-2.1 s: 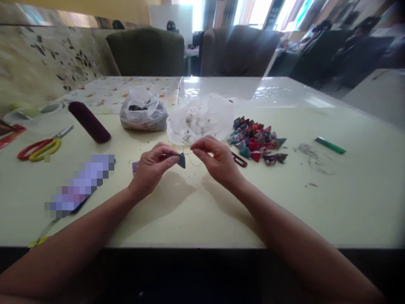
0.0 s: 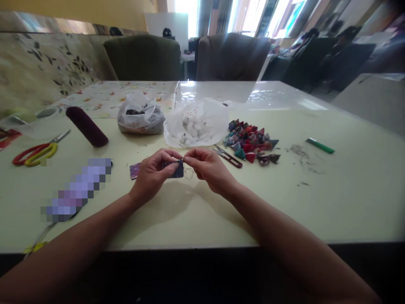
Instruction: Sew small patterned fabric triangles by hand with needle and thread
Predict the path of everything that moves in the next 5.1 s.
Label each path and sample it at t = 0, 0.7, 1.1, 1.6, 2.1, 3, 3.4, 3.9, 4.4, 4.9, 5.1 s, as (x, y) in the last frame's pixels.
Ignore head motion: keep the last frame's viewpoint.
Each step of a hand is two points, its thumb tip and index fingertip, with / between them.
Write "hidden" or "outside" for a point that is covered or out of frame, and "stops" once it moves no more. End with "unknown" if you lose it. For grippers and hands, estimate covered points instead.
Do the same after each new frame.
blue patterned fabric piece: (177, 170) (177, 171) (174, 169) (177, 170) (176, 169) (174, 168) (175, 168) (177, 171) (178, 172) (175, 169) (169, 163)
sewing needle with dark thread: (184, 160) (183, 160) (185, 159) (184, 161) (182, 161) (181, 159) (182, 161) (182, 161) (180, 162) (187, 159) (194, 149)
left hand: (178, 164)/(175, 166) (178, 164)/(174, 165) (174, 163)/(170, 164) (178, 166)/(174, 168) (178, 165)/(175, 167) (176, 162)/(172, 163) (177, 163)/(174, 164) (178, 164)/(175, 166) (179, 165)/(175, 167) (176, 163)/(173, 163) (171, 157)/(169, 158)
right hand: (181, 157)/(187, 162) (182, 158)/(188, 160) (186, 154)/(190, 158) (182, 158)/(188, 163) (181, 158)/(186, 164) (182, 155)/(184, 161) (181, 156)/(185, 164) (180, 158)/(187, 164) (176, 160)/(189, 164) (183, 152)/(191, 159) (197, 137)/(198, 146)

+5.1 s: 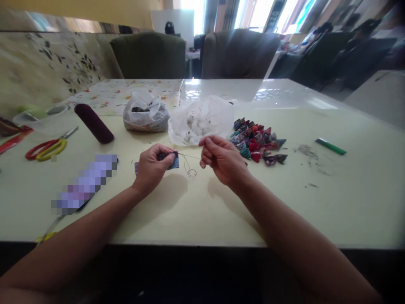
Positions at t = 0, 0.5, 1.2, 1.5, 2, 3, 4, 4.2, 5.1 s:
blue patterned fabric piece: (173, 160) (165, 154) (166, 155) (173, 160) (180, 167) stops
sewing needle with dark thread: (199, 147) (291, 99) (307, 107) (213, 135) (188, 158) stops
left hand: (175, 154)/(173, 155) (168, 148)/(164, 149) (170, 149)/(166, 150) (178, 154)/(174, 154) (186, 160)/(182, 161) stops
right hand: (203, 135)/(203, 143) (305, 99)/(296, 101) (317, 105)/(304, 107) (217, 132)/(215, 136) (188, 155)/(190, 159) (189, 159)/(188, 164) stops

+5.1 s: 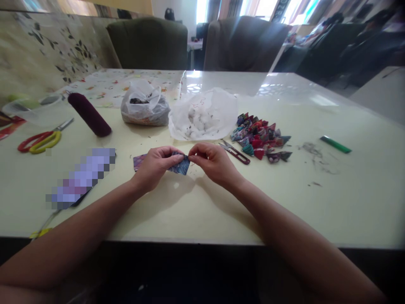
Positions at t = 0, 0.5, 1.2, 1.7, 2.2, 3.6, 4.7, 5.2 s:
blue patterned fabric piece: (181, 165) (180, 162) (180, 162) (180, 162) (180, 162) (181, 163) (167, 148) (181, 158)
sewing needle with dark thread: (189, 157) (190, 155) (188, 154) (189, 155) (188, 154) (189, 153) (201, 149) (188, 152)
left hand: (186, 156)/(185, 156) (184, 154)/(182, 155) (185, 154)/(182, 155) (186, 155)/(182, 156) (185, 154)/(183, 155) (187, 156)/(184, 158) (168, 139)/(166, 141) (181, 153)/(179, 155)
right hand: (190, 157)/(191, 161) (192, 154)/(194, 159) (193, 156)/(188, 156) (192, 155)/(190, 160) (192, 155)/(191, 160) (191, 152)/(189, 155) (204, 146)/(206, 151) (187, 149)/(195, 155)

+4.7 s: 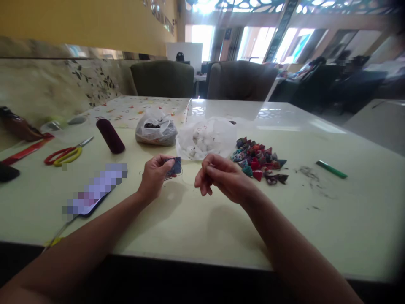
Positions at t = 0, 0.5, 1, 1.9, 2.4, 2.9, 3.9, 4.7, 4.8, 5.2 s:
blue patterned fabric piece: (175, 166) (186, 177) (189, 181) (174, 165) (164, 158) (163, 158) (169, 159) (187, 178) stops
sewing needle with dark thread: (204, 170) (193, 171) (192, 173) (212, 157) (264, 131) (290, 133) (277, 134) (193, 171) stops
left hand: (177, 159)/(173, 161) (187, 172)/(185, 174) (190, 176)/(187, 177) (176, 160)/(172, 162) (164, 154)/(164, 154) (164, 153)/(163, 153) (170, 154)/(167, 154) (189, 171)/(186, 171) stops
right hand: (206, 168)/(209, 172) (192, 169)/(199, 174) (191, 171)/(199, 175) (218, 151)/(214, 157) (272, 126)/(268, 132) (297, 135)/(295, 134) (285, 133)/(275, 135) (194, 173)/(193, 171) (195, 173)/(192, 172) (196, 174)/(193, 178)

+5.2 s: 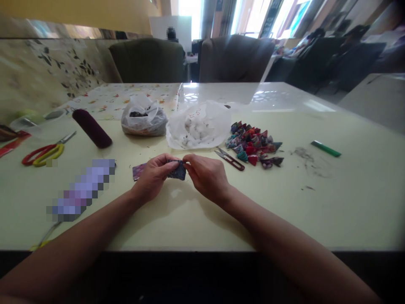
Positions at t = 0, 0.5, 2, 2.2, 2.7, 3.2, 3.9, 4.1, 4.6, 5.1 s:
left hand: (180, 162)/(179, 163) (179, 162)/(177, 163) (177, 160)/(174, 161) (179, 162)/(176, 163) (180, 164)/(178, 164) (181, 165)/(178, 165) (181, 164)/(179, 165) (181, 164)/(180, 165) (183, 167)/(181, 169) (183, 170)/(182, 171)
right hand: (188, 164)/(186, 169) (188, 159)/(190, 163) (188, 161)/(187, 167) (185, 163)/(184, 167) (186, 164)/(184, 167) (186, 166)/(183, 167) (186, 165)/(185, 168) (185, 165)/(185, 167) (182, 166)/(188, 169) (180, 169)/(182, 165)

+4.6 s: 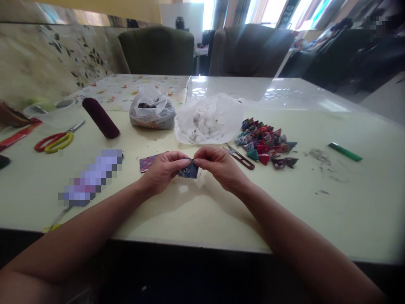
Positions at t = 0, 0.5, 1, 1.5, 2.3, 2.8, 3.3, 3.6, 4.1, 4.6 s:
blue patterned fabric piece: (189, 170) (188, 163) (160, 142) (150, 134) (187, 166) (174, 152) (171, 150) (174, 150) (187, 160) (189, 164)
sewing needle with dark thread: (193, 160) (191, 162) (200, 150) (191, 157) (190, 162) (280, 107) (241, 130) (222, 141) (197, 155) (197, 157)
left hand: (193, 161)/(191, 163) (192, 165)/(191, 165) (161, 135)/(160, 138) (149, 128)/(148, 129) (194, 166)/(186, 169) (176, 146)/(171, 148) (172, 144)/(168, 145) (174, 145)/(171, 146) (187, 154)/(184, 155) (189, 157)/(188, 156)
right hand: (193, 161)/(198, 164) (190, 163)/(191, 159) (201, 150)/(203, 150) (194, 159)/(194, 158) (195, 163)/(189, 172) (278, 105)/(281, 108) (335, 100)/(331, 105) (318, 102)/(315, 107) (198, 155)/(199, 160) (199, 157)/(196, 162)

